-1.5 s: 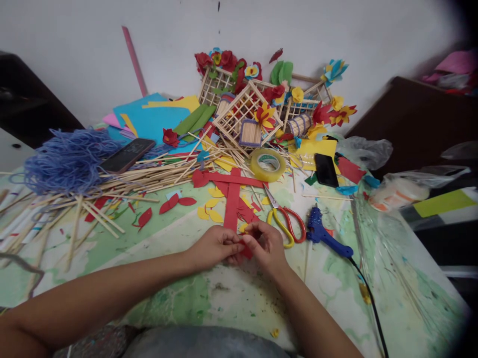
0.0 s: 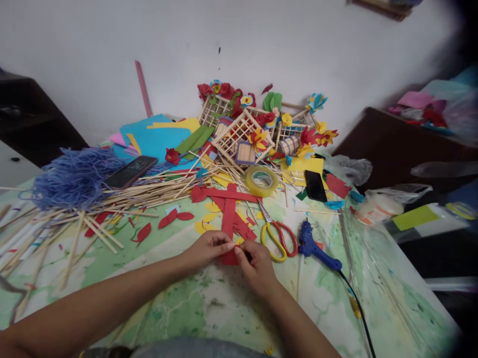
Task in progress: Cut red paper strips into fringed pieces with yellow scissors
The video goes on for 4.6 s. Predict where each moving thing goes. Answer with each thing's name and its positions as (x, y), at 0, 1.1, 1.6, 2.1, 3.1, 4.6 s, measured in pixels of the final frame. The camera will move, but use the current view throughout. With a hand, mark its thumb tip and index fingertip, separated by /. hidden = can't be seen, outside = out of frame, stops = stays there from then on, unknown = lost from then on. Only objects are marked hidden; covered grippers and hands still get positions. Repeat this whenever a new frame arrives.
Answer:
scissors with yellow and red handles: (272, 229) (273, 220) (241, 252) (242, 254) (241, 256) (256, 241)
folded red paper strip: (232, 255) (213, 221) (211, 218) (211, 218) (209, 221) (214, 227)
left hand: (237, 247)/(232, 253) (212, 215)/(217, 213) (210, 209)/(214, 205) (212, 210)/(214, 204) (216, 225)/(215, 227) (221, 236)/(218, 238)
right hand: (237, 248)/(241, 262) (277, 235)/(285, 223) (247, 260)/(238, 249) (251, 258)/(239, 255) (257, 260)/(238, 264) (247, 243)/(247, 236)

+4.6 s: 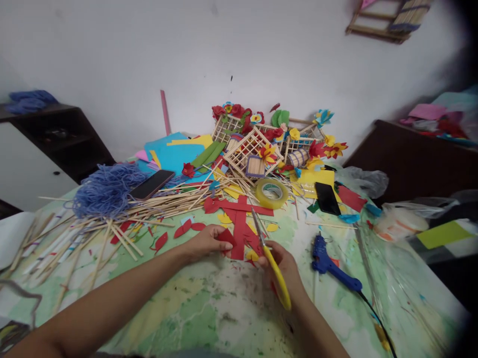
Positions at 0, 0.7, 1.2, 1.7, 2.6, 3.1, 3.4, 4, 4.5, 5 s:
scissors with yellow and red handles: (267, 254) (274, 236) (289, 247) stops
folded red paper strip: (226, 238) (234, 236) (245, 235) (244, 243) (250, 243) (250, 244) (250, 243) (252, 242) (252, 244) (248, 253)
left hand: (233, 247)/(231, 249) (233, 250)/(240, 222) (248, 243)/(254, 217) (246, 236)/(252, 235) (249, 242)/(253, 247) (251, 244)/(256, 252) (254, 250)/(256, 252) (255, 248)/(249, 253) (252, 246)/(249, 247) (251, 244)/(248, 251)
right hand: (259, 255)/(259, 248) (276, 248)/(283, 230) (253, 244)/(254, 236) (251, 250)/(245, 252) (252, 245)/(254, 248) (253, 243)/(256, 249) (253, 242)/(257, 247) (254, 243)/(260, 258) stops

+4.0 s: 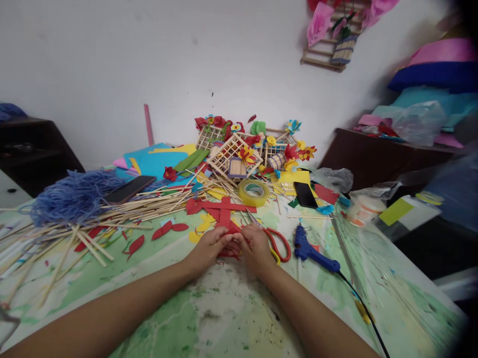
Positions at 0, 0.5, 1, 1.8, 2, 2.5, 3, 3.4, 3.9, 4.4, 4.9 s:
scissors with yellow and red handles: (273, 239) (273, 239) (273, 239) (273, 239) (273, 239) (257, 233) (260, 233) (259, 225) (251, 245) stops
folded red paper strip: (233, 232) (233, 234) (230, 243) (229, 236) (230, 236) (220, 226) (217, 221) stops
left hand: (236, 235)/(231, 243) (233, 234)/(231, 238) (232, 233)/(230, 242) (230, 230)/(229, 227) (231, 235)/(231, 228) (227, 231)/(224, 223) (224, 227)/(219, 214) (222, 226)/(218, 211) stops
right hand: (235, 232)/(243, 248) (233, 236)/(240, 247) (233, 235)/(240, 250) (228, 240)/(238, 245) (236, 234)/(240, 245) (254, 233)/(259, 236) (272, 244)/(271, 230) (259, 238)/(260, 218) (245, 253)/(248, 227) (239, 256)/(245, 228) (242, 256)/(243, 229)

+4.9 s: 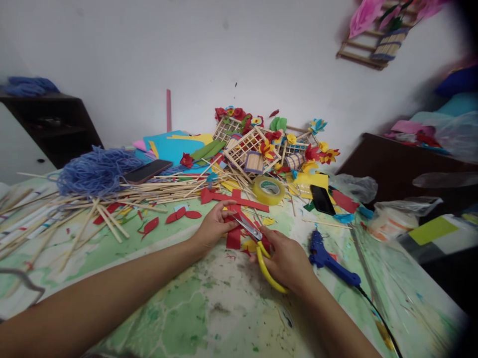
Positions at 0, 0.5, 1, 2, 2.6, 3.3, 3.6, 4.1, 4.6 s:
folded red paper strip: (233, 215) (232, 213) (232, 210) (233, 214) (233, 215) (232, 213) (232, 213) (231, 214) (250, 243)
left hand: (242, 223)/(236, 203) (239, 219)/(232, 200) (237, 216)/(231, 198) (241, 223)/(234, 202) (242, 224)/(235, 203) (241, 222)/(235, 203) (240, 221)/(235, 202) (240, 218)/(234, 201) (254, 259)/(260, 228)

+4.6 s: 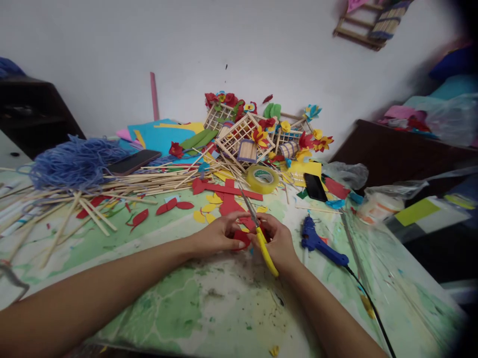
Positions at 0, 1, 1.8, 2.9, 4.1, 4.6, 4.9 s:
folded red paper strip: (243, 231) (226, 204) stops
left hand: (247, 246)/(253, 215) (234, 210)/(228, 193) (235, 215)/(231, 194) (233, 211)/(228, 192) (232, 206)/(226, 188) (234, 211)/(230, 192) (234, 210)/(230, 191)

